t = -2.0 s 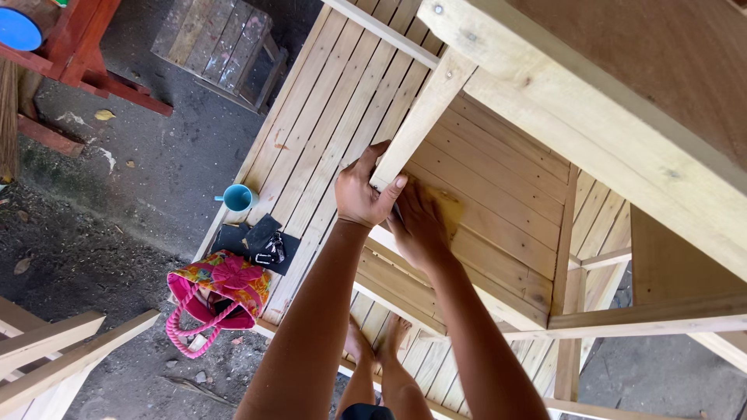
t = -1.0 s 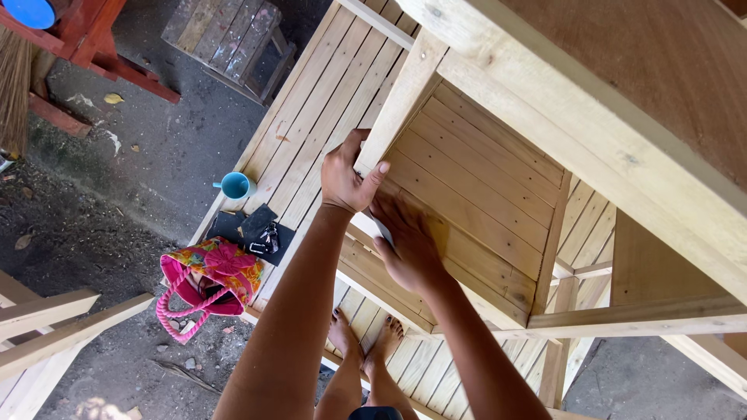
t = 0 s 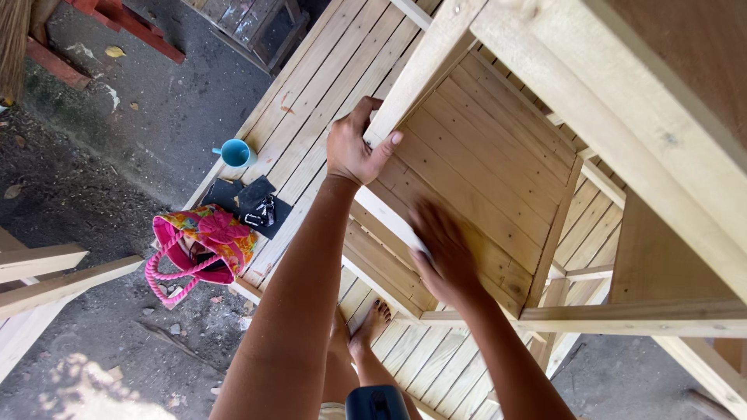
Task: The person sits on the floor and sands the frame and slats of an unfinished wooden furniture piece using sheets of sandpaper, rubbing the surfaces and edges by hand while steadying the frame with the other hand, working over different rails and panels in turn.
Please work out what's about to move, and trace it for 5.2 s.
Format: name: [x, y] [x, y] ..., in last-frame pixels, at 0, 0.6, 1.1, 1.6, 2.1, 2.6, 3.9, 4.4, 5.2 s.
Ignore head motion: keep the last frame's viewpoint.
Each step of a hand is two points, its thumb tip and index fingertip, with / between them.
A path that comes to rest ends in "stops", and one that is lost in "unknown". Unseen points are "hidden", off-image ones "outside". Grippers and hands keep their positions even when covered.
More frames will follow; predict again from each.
tan sandpaper sheet: [444, 233] [489, 264] [471, 260] [449, 237] [441, 224] [455, 254] [468, 264] [453, 271] [345, 112]
left hand: [406, 133]/[384, 106] [407, 136]/[383, 112] [406, 136]/[384, 111] [404, 138]/[380, 111] [405, 140]/[383, 114] [402, 141]/[380, 123] [397, 140]/[375, 124] [412, 148]/[391, 122] [348, 127]/[355, 107]
right hand: [414, 246]/[416, 204] [449, 262]/[458, 224] [441, 263]/[450, 224] [422, 241]/[427, 200] [412, 228]/[419, 188] [424, 251]/[430, 212] [437, 273]/[464, 244] [439, 288]/[469, 253] [461, 208]/[452, 208]

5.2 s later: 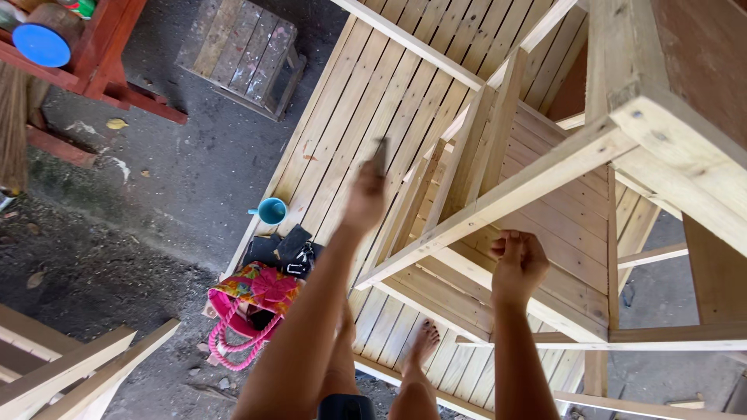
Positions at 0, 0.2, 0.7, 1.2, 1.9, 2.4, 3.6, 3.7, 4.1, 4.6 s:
tan sandpaper sheet: [381, 159] [458, 187] [446, 199] [445, 190] [454, 166] [443, 189] [432, 137] [443, 150] hidden hidden
left hand: [386, 172]/[389, 151] [469, 206]/[470, 181] [459, 228]/[420, 184] [462, 212]/[426, 195] [466, 189]/[439, 181] [456, 212]/[428, 198] [425, 152]/[418, 142] [445, 137]/[431, 145] [499, 171]/[494, 161] [420, 218]/[423, 227]
right hand: [507, 230]/[498, 230] [499, 212]/[501, 208] [466, 207]/[491, 189] [468, 203]/[486, 185] [482, 199]/[495, 182] [502, 216]/[486, 204] [444, 144]/[448, 140] [457, 162]/[467, 155] [490, 189]/[498, 195] [434, 216]/[438, 228]

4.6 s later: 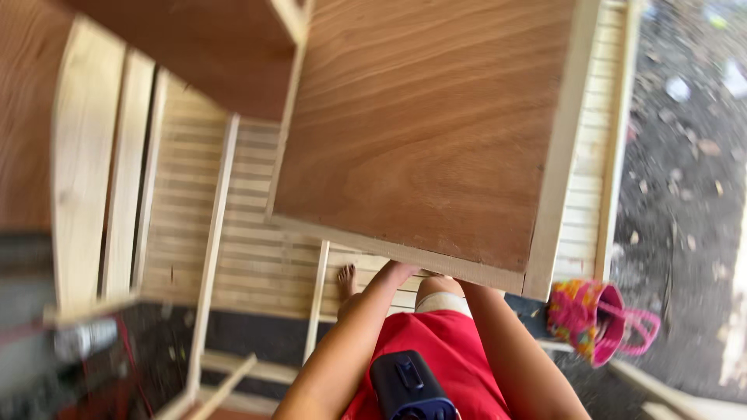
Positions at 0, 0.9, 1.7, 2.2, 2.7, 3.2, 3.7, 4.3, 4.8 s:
tan sandpaper sheet: hidden [490, 288] [474, 243] [494, 227] [523, 264] [489, 279] [494, 249] [470, 254] [500, 247]
left hand: [448, 243]/[451, 233] [435, 236]/[439, 222] [443, 226]/[440, 216] [451, 218]/[436, 213] [429, 235]/[431, 220] [430, 246]/[435, 229] [432, 247]/[434, 229] [432, 246]/[432, 228] [433, 230]/[432, 213]
right hand: [439, 228]/[444, 216] [441, 266]/[445, 258] [479, 242]/[481, 240] [459, 229]/[486, 198] [499, 238]/[501, 218] [466, 269]/[470, 259] [504, 264]/[509, 240] [488, 262]/[489, 244] [514, 252]/[522, 239]

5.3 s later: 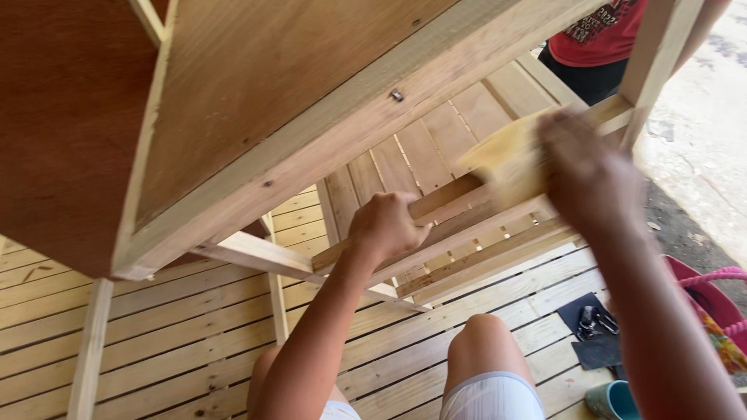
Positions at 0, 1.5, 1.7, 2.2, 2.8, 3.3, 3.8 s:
tan sandpaper sheet: [523, 157] [394, 244] [489, 220] [417, 243] [370, 243] [498, 187] [508, 186]
left hand: [430, 229]/[414, 203] [318, 249]/[301, 241] [322, 252]/[305, 239] [317, 252]/[299, 241] [287, 232]/[292, 238] [277, 230]/[276, 233] [279, 228]/[281, 233]
right hand: [540, 154]/[528, 125] [383, 278]/[349, 250] [430, 244]/[415, 216] [386, 272]/[366, 240] [336, 282]/[319, 255] [428, 204]/[421, 177] [440, 208]/[435, 185]

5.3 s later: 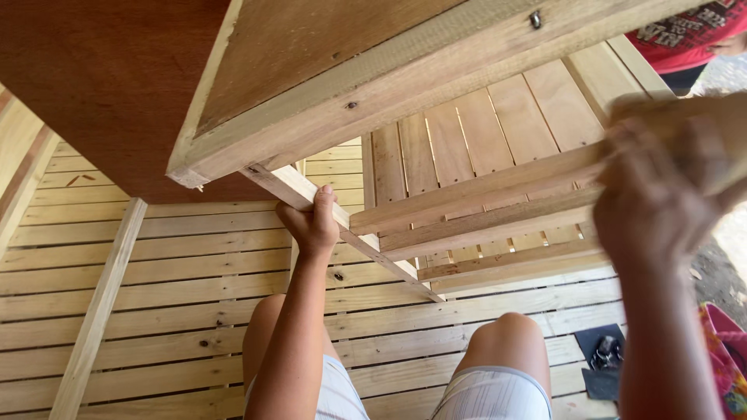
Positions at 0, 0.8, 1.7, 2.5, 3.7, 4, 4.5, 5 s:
tan sandpaper sheet: [683, 146] [408, 227] [591, 171] [623, 166] [535, 187] [570, 178] [525, 198] [599, 170]
left hand: [326, 189]/[331, 198] [321, 190]/[329, 199] [464, 176]/[421, 215] [462, 182]/[425, 222] [462, 179]/[433, 218] [464, 178]/[438, 212] [463, 179]/[432, 216] [462, 178]/[432, 215]
right hand: [589, 171]/[586, 155] [381, 255]/[374, 225] [553, 178]/[629, 159] [591, 186]/[660, 155] [516, 197]/[586, 175] [530, 201]/[600, 173] [497, 209]/[563, 180] [558, 181]/[628, 161]

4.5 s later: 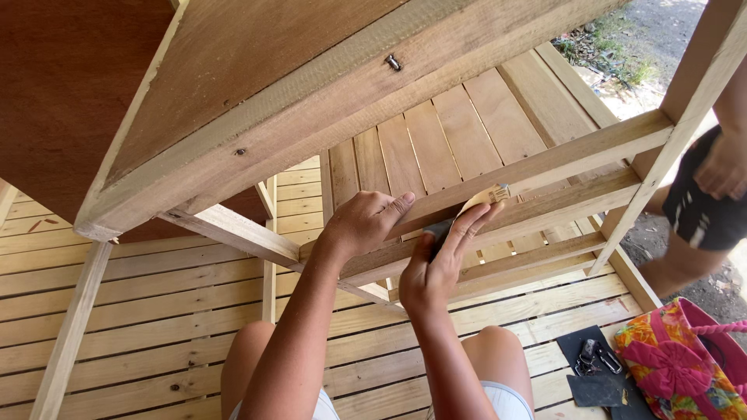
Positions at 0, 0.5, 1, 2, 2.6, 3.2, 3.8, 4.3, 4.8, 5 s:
tan sandpaper sheet: [470, 210] [532, 179] [620, 140] [369, 230] [400, 224] [404, 222] [372, 227] [358, 230] [370, 226] [430, 211]
left hand: [412, 195]/[389, 233] [411, 195]/[389, 233] [410, 195]/[387, 236] [238, 232]/[221, 204] [260, 221]/[283, 215] [256, 222]/[279, 214] [256, 220]/[280, 219] [253, 217]/[275, 211] [251, 219]/[277, 214] [250, 220]/[272, 216]
right hand: [447, 222]/[502, 190] [498, 192]/[557, 169] [535, 174]/[602, 155] [364, 257]/[329, 244] [391, 258]/[353, 246] [388, 259]/[347, 248] [366, 266]/[327, 248] [353, 270]/[314, 247] [350, 266]/[314, 243] [385, 251]/[350, 237]

